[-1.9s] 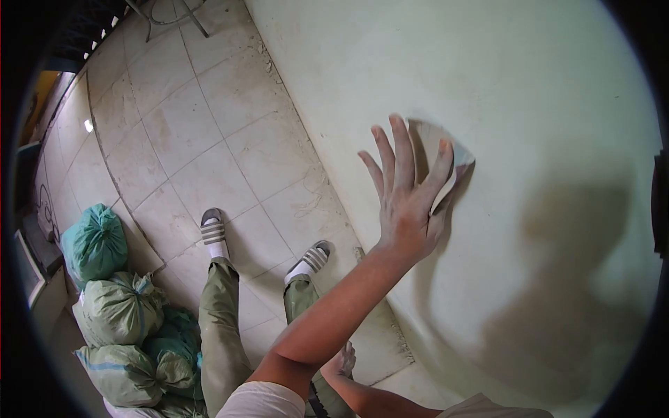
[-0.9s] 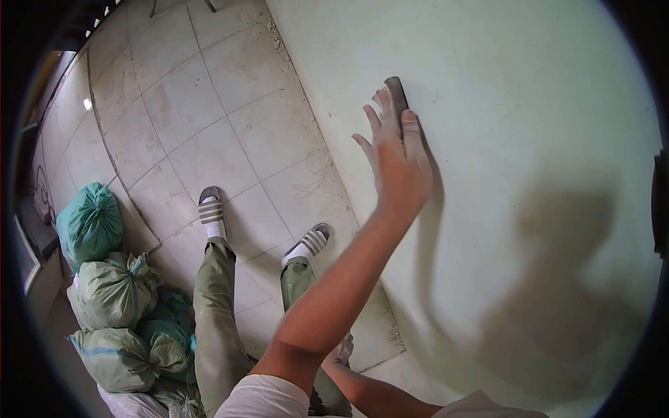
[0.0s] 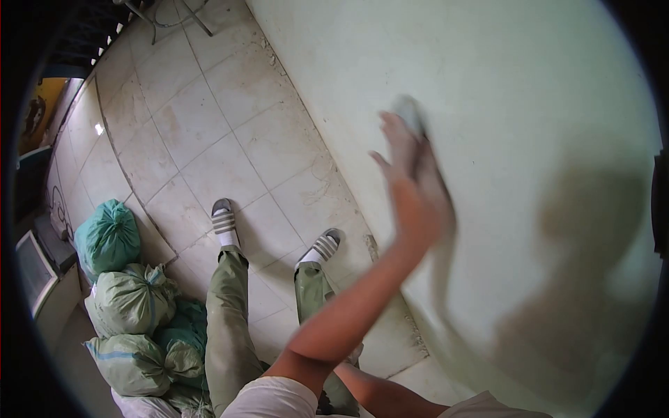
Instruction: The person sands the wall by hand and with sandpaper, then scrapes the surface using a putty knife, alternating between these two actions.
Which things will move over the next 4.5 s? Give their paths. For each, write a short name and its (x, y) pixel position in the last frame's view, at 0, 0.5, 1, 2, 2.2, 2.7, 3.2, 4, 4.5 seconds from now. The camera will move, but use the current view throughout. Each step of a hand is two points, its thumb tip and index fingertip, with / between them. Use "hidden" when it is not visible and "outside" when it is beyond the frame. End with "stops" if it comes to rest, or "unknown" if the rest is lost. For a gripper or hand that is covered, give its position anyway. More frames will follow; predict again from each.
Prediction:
folded sheet of sandpaper: (410, 118) (449, 141) (506, 236) (363, 98) (478, 199) (377, 95) (497, 186) (450, 115) (502, 224)
left hand: (443, 177)/(411, 128) (445, 169)/(432, 113) (465, 200)/(471, 156) (404, 133)/(379, 97) (454, 191)/(444, 142) (410, 147)/(395, 100) (453, 160)/(442, 105) (445, 174)/(434, 103) (464, 194)/(466, 142)

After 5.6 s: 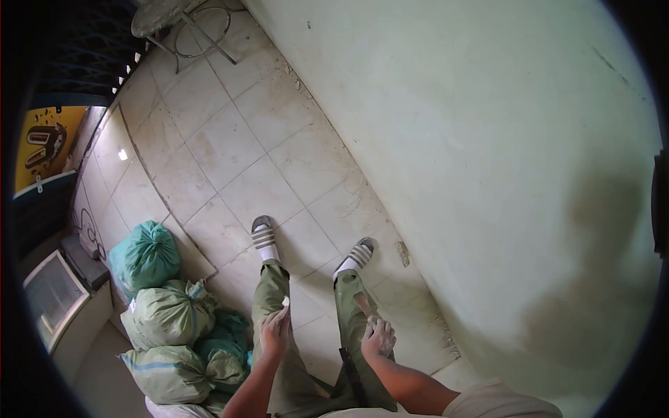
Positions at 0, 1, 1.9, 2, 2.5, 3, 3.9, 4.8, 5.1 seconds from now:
metal putty knife: (368, 310) (377, 172) (375, 165) (365, 181) (377, 175) (375, 163) (365, 174) (360, 180) (373, 169)
right hand: (369, 325)/(379, 322) (367, 171)/(354, 181) (367, 168)/(358, 172) (361, 175)/(355, 176) (368, 174)/(359, 178) (366, 165)/(361, 170) (360, 172)/(348, 181) (361, 172)/(348, 183) (364, 164)/(354, 171)

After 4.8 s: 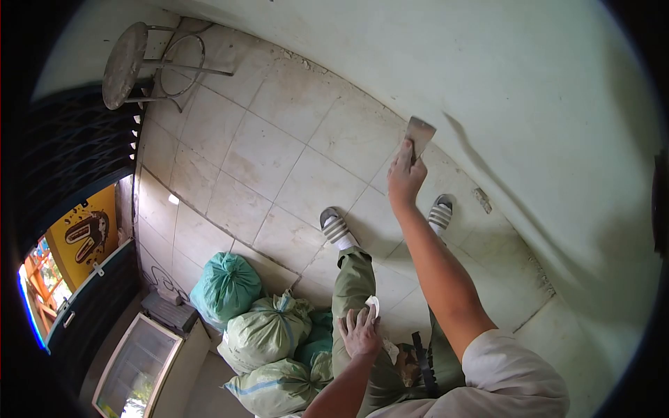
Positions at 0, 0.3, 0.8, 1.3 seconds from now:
metal putty knife: (416, 143) (426, 126) (430, 120) (430, 117)
right hand: (413, 133)/(402, 151) (414, 124)/(404, 136) (428, 107)/(418, 120) (426, 108)/(418, 114)

